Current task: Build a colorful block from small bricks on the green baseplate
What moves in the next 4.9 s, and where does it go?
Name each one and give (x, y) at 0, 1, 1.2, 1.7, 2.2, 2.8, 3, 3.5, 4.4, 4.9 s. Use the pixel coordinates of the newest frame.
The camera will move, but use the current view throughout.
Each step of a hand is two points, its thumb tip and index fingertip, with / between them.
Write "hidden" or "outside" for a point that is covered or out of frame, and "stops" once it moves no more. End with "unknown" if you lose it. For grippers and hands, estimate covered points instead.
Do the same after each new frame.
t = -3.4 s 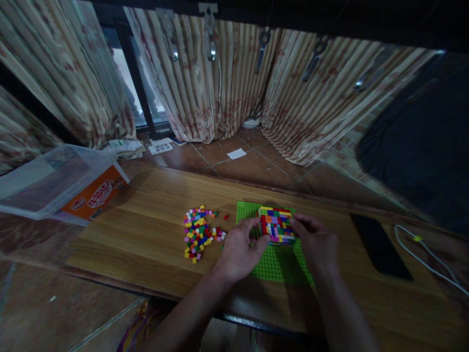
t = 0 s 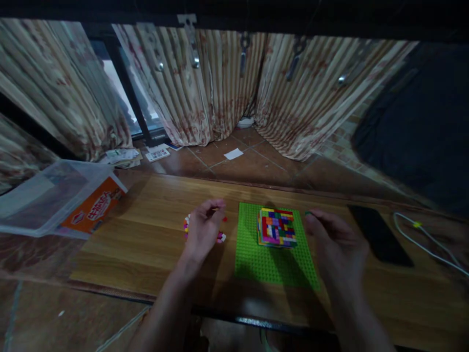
small dark green brick: (307, 213) (290, 222) (296, 219) (295, 217) (293, 217) hidden hidden hidden hidden hidden
small white brick: hidden hidden hidden hidden hidden hidden (224, 237) (224, 237) (220, 240) (284, 218)
left hand: (225, 210)/(225, 203) (257, 227)/(258, 224) (256, 228)/(258, 225) (256, 228)/(259, 225) (265, 231)/(266, 227) (255, 222)/(256, 218) (225, 204)/(228, 202) (202, 198)/(205, 199) (215, 204)/(214, 202) (226, 209)/(227, 206)
right hand: (307, 217)/(307, 215) (294, 222)/(291, 220) (299, 221)/(294, 220) (296, 217)/(290, 219) (294, 216)/(290, 220) (314, 213)/(303, 219) (273, 236)/(267, 237) (233, 246)/(225, 240) (224, 243)/(220, 246) (285, 223)/(282, 217)

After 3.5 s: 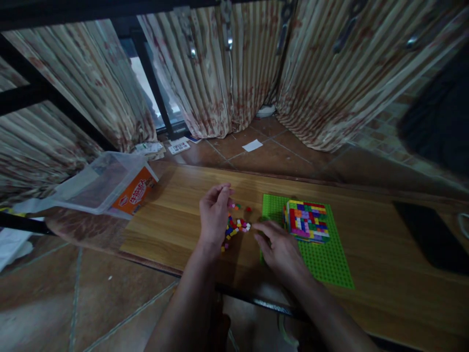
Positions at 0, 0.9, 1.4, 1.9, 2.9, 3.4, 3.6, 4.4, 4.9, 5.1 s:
small white brick: (248, 226) (245, 228) (316, 209) (318, 212) (314, 214) (313, 214) (314, 215) hidden hidden hidden
left hand: (230, 186)/(232, 188) (242, 192)/(240, 191) (253, 198)/(252, 195) (265, 205)/(269, 203) (267, 207)/(271, 205) (272, 211)/(275, 209) (272, 212)/(277, 209) (294, 229)/(295, 217) (285, 220)/(285, 212) (261, 202)/(263, 197)
right hand: (258, 234)/(249, 228) (249, 231)/(245, 233) (318, 215)/(313, 209) (319, 217)/(316, 207) (318, 218)/(314, 218) (317, 216)/(314, 216) (318, 216)/(315, 215) (315, 215)/(318, 208) (325, 210)/(329, 206) (329, 214)/(329, 210)

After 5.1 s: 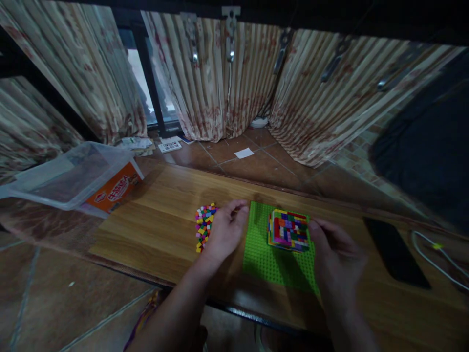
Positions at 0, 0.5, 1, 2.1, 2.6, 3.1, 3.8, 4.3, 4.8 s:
small white brick: hidden hidden hidden (262, 232) (303, 228) (299, 228) (299, 227) hidden hidden
left hand: (248, 209)/(251, 204) (228, 197)/(232, 196) (226, 197)/(231, 196) (234, 200)/(236, 199) (243, 203)/(243, 202) (243, 205)/(243, 202) (243, 206)/(243, 203) (243, 206)/(244, 203) (235, 201)/(236, 198)
right hand: (310, 225)/(310, 222) (246, 245)/(238, 239) (237, 240)/(228, 235) (268, 236)/(262, 234) (307, 230)/(303, 229) (303, 229)/(301, 227) (299, 221)/(302, 217) (297, 222)/(299, 221) (329, 217)/(321, 217)

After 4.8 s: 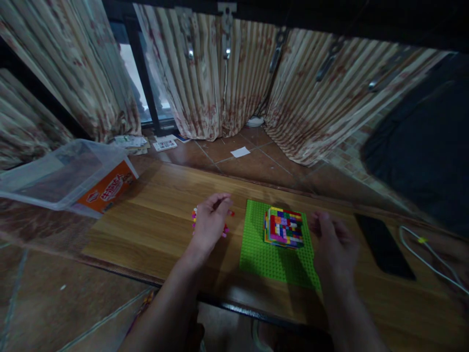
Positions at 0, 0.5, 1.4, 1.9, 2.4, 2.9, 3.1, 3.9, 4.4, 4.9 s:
small orange brick: hidden hidden hidden hidden (233, 226) (236, 226) (237, 225) (241, 223) (244, 222) hidden
small pink brick: hidden hidden hidden hidden (236, 228) (241, 225) (242, 223) (247, 225) (277, 219) (306, 224)
left hand: (232, 199)/(233, 197) (214, 191)/(216, 190) (195, 187)/(199, 187) (202, 189)/(204, 188) (236, 214)/(232, 225) (244, 216)/(236, 231) (245, 214)/(238, 229) (252, 219)/(241, 232) (248, 212)/(244, 226) (256, 217)/(249, 227)
right hand: (323, 214)/(315, 214) (248, 243)/(242, 240) (225, 238)/(221, 240) (227, 238)/(222, 242) (237, 231)/(235, 228) (243, 229)/(244, 219) (242, 229)/(241, 223) (248, 229)/(244, 228) (282, 224)/(276, 220) (309, 222)/(309, 224)

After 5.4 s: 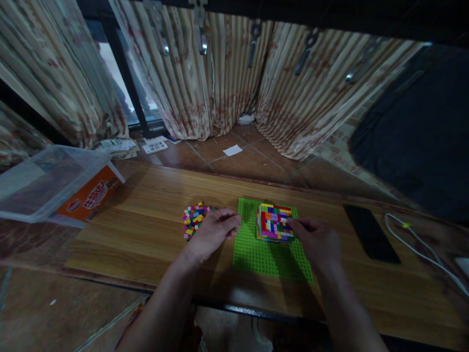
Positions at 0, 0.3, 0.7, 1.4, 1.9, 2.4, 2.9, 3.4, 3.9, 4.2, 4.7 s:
multicolored brick block: (276, 223) (276, 223) (276, 223) (276, 223) (270, 220) stops
small orange brick: hidden hidden hidden hidden hidden hidden hidden hidden (258, 224) (301, 210) hidden
left hand: (247, 217)/(241, 225) (245, 215)/(240, 226) (245, 217)/(240, 226) (248, 220)/(243, 228) (254, 226)/(252, 235) (256, 224)/(254, 235) (256, 224)/(254, 235) (253, 216)/(251, 226) (261, 218)/(258, 234) (259, 219)/(257, 221) (266, 232)/(257, 210)
right hand: (289, 218)/(289, 223) (289, 219)/(289, 223) (289, 220)/(289, 223) (286, 219)/(288, 224) (282, 217)/(287, 222) (280, 215)/(285, 220) (280, 214)/(285, 221) (292, 212)/(292, 219) (261, 229)/(255, 226) (296, 213)/(295, 212) (286, 215)/(286, 218)

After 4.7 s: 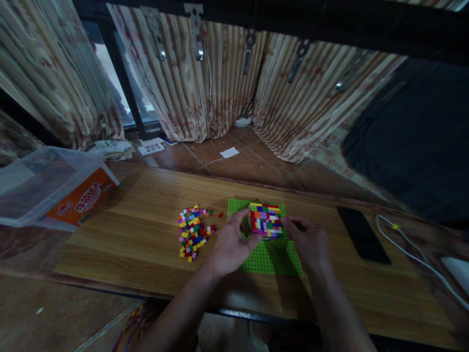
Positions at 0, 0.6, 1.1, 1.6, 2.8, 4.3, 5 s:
multicolored brick block: (266, 221) (265, 221) (265, 221) (265, 221) (267, 231) stops
green baseplate: (262, 240) (262, 240) (262, 240) (262, 240) (264, 250) stops
small white brick: (209, 229) (209, 229) (209, 229) (209, 229) (209, 229) (217, 237) (274, 222)
left hand: (261, 235)/(253, 212) (259, 234)/(254, 212) (258, 232)/(252, 213) (258, 233)/(253, 214) (260, 240)/(260, 219) (194, 203)/(195, 201) (244, 231)/(247, 223)

